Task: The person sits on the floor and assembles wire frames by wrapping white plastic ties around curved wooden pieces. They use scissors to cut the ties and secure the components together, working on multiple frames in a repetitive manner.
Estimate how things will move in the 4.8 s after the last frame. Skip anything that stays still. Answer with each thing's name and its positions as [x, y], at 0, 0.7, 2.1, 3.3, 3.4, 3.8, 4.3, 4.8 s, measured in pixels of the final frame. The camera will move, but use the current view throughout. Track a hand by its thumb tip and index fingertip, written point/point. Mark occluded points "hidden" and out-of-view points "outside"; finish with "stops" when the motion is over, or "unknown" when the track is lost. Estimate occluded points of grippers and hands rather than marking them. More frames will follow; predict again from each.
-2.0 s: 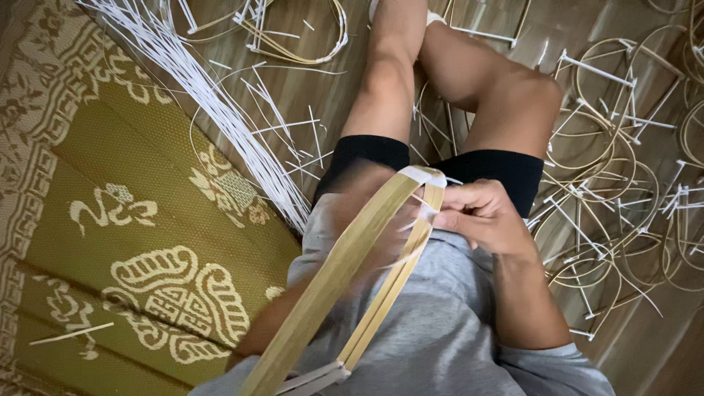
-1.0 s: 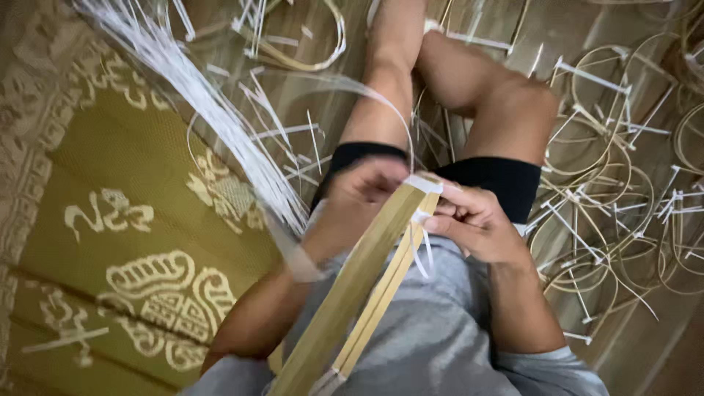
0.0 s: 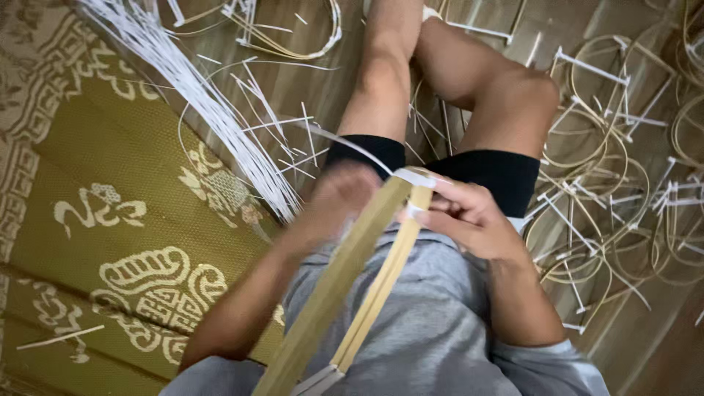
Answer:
bamboo arch frame with white wrapped bindings: [357, 275] [222, 103] [373, 202] [384, 207] [385, 207] [379, 203] [329, 163] [261, 101]
black scissors: hidden [529, 253] [352, 189] [403, 219] [403, 219] [398, 223] [510, 275] [470, 265]
left hand: [377, 188]/[379, 183] [137, 127]/[159, 145] [276, 196]/[299, 202] [324, 213]/[342, 224] [328, 213]/[346, 223] [338, 211]/[350, 220] [344, 263]/[344, 261] [329, 259]/[337, 238]
right hand: [422, 214]/[408, 173] [527, 234]/[534, 236] [369, 199]/[379, 177] [419, 220]/[440, 213] [423, 216]/[440, 211] [408, 240]/[440, 228] [469, 292]/[483, 271] [478, 270]/[471, 299]

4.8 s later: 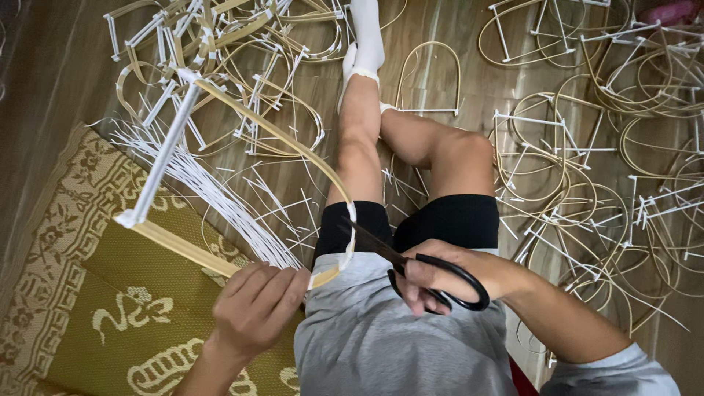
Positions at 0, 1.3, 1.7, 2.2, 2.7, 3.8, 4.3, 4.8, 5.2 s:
bamboo arch frame with white wrapped bindings: [236, 181] [292, 109] stops
black scissors: [407, 266] [510, 232] hidden hidden hidden [466, 262] [466, 262] hidden hidden
bamboo arch with white crossbar: hidden hidden hidden hidden hidden [486, 192] [522, 138] [490, 126] [488, 125]
bamboo arch with white crossbar: hidden hidden hidden hidden hidden hidden [531, 132] [513, 121] [508, 127]
bamboo arch with white crossbar: hidden hidden hidden hidden hidden hidden [544, 115] [540, 128] [526, 134]
left hand: [301, 289]/[303, 268] [269, 136]/[261, 140] [306, 190]/[302, 195] [262, 229]/[262, 232] [278, 228]/[270, 229] [282, 237]/[286, 236] [298, 162]/[296, 155] [502, 159]/[501, 160] [489, 171]/[491, 171]
right hand: [409, 265]/[420, 298] [501, 228]/[501, 252] [461, 266]/[470, 280] [451, 265]/[462, 272] [475, 216]/[497, 200] [453, 201]/[470, 195] [510, 148]/[513, 142] [490, 179]/[489, 169] [486, 184]/[479, 185]

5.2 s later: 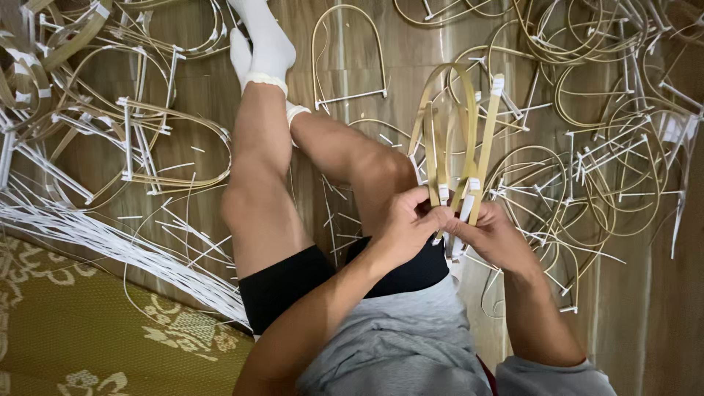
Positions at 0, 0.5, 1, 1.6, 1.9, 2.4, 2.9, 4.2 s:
bamboo arch with white crossbar: [435, 137] [436, 143] [435, 147] [437, 143] [436, 142] [448, 135] [462, 140] [417, 216]
bamboo arch with white crossbar: [462, 137] [465, 143] [456, 147] [457, 146] [457, 146] [477, 146] [582, 134] [429, 210]
bamboo arch with white crossbar: [487, 143] [496, 154] [489, 156] [487, 154] [484, 154] [517, 152] [665, 179] hidden
left hand: [447, 210]/[449, 206] [444, 219]/[446, 208] [422, 181]/[406, 143] [456, 202]/[451, 192] [455, 201]/[451, 191] [452, 182]/[452, 155] [496, 234]/[507, 218] [382, 262]/[418, 245]
right hand: [446, 221]/[438, 221] [444, 228]/[436, 224] [439, 233]/[435, 233] [440, 231]/[442, 237] [441, 231]/[441, 231] [480, 215]/[480, 198] [622, 196]/[586, 167] [466, 269]/[542, 188]

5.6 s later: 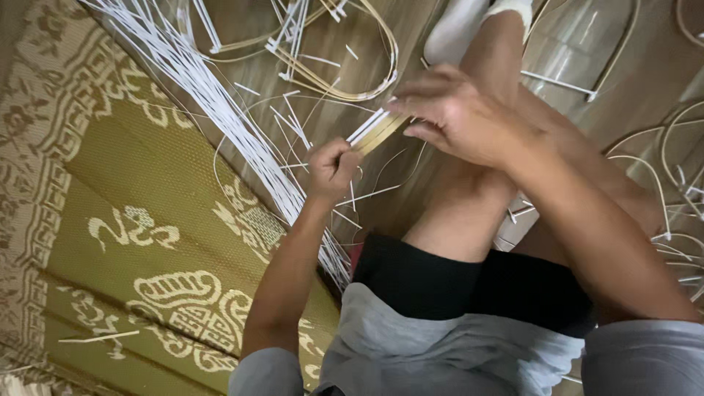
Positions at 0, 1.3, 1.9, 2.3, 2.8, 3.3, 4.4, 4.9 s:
bamboo arch with white crossbar: [372, 128] [378, 150] [369, 140] [314, 132] [325, 110] [365, 129] [372, 137] [375, 140]
bamboo arch with white crossbar: [381, 134] [383, 154] [373, 145] [362, 149] [362, 149] [371, 143] [376, 142] [379, 144]
left hand: [357, 154]/[350, 165] [366, 164]/[366, 170] [364, 146]/[364, 147] [295, 152]/[316, 129] [300, 123]/[299, 125] [345, 146]/[348, 138] [365, 145]/[366, 158] [369, 148]/[368, 158]
right hand: [411, 136]/[387, 106] [399, 154]/[380, 138] [391, 142]/[382, 139] [390, 139]/[378, 141] [391, 139]/[380, 140] [386, 138]/[386, 141] [388, 142]/[371, 129] [393, 148]/[383, 136]

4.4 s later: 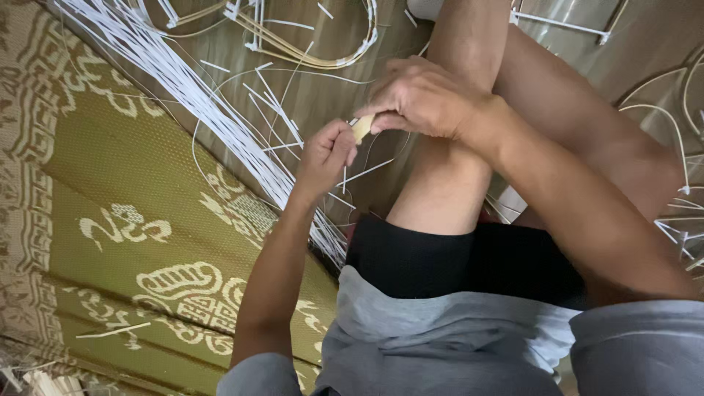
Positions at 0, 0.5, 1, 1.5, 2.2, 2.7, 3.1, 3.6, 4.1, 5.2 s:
bamboo arch with white crossbar: [359, 124] [362, 127] [362, 119] [363, 113] [359, 105] [352, 104] [271, 80] [454, 48] [468, 32] [467, 20]
bamboo arch with white crossbar: [363, 130] [367, 132] [367, 124] [366, 117] [362, 110] [356, 109] [283, 88] [467, 58] [496, 52] [499, 41]
left hand: [353, 133]/[355, 146] [357, 136]/[357, 146] [359, 130]/[362, 140] [356, 124]/[358, 134] [354, 116]/[351, 126] [345, 115]/[345, 126] [191, 106]/[212, 117] [305, 99]/[326, 124] [312, 89]/[333, 111] [324, 84]/[338, 113]
right hand: [375, 131]/[356, 117] [382, 137]/[371, 122] [373, 132]/[356, 113] [375, 125]/[358, 104] [374, 117]/[363, 98] [369, 115]/[355, 91] [467, 73]/[475, 41] [616, 147]/[654, 104] [608, 165]/[624, 154] [613, 176]/[658, 118]

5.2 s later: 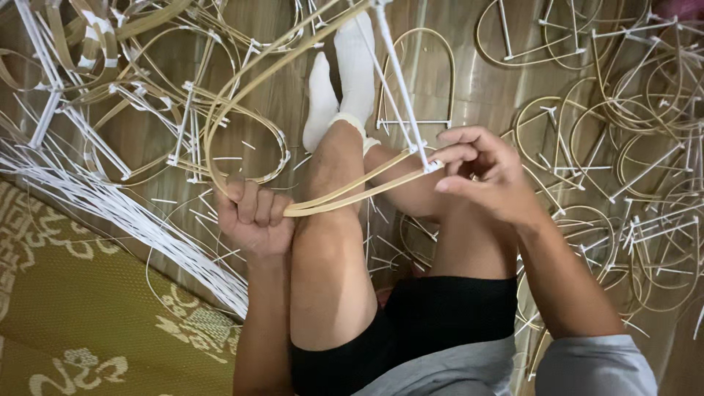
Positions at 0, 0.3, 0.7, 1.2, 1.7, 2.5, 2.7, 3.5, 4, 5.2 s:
bamboo arch with white crossbar: [308, 116] [309, 119] [315, 118] [240, 178] [254, 204] [256, 206] [259, 205] [258, 204] [247, 191] [89, 283]
bamboo arch with white crossbar: [324, 123] [329, 128] [334, 128] [264, 189] [260, 206] [261, 208] [262, 207] [263, 206] [252, 194] [91, 286]
left hand: [218, 184]/[233, 201] [215, 190]/[233, 206] [219, 191]/[240, 207] [215, 227]/[224, 229] [253, 213]/[259, 221] [256, 214]/[260, 222] [255, 212]/[260, 221] [261, 213]/[264, 221] [241, 199]/[249, 208] [143, 254]/[135, 261]
right hand: [439, 185]/[441, 140] [446, 167]/[449, 146] [448, 165]/[446, 148] [325, 201]/[301, 146] [265, 201]/[249, 192] [269, 211]/[255, 199] [269, 209]/[256, 199] [271, 213]/[259, 201] [261, 193]/[250, 182] [260, 223]/[243, 188]

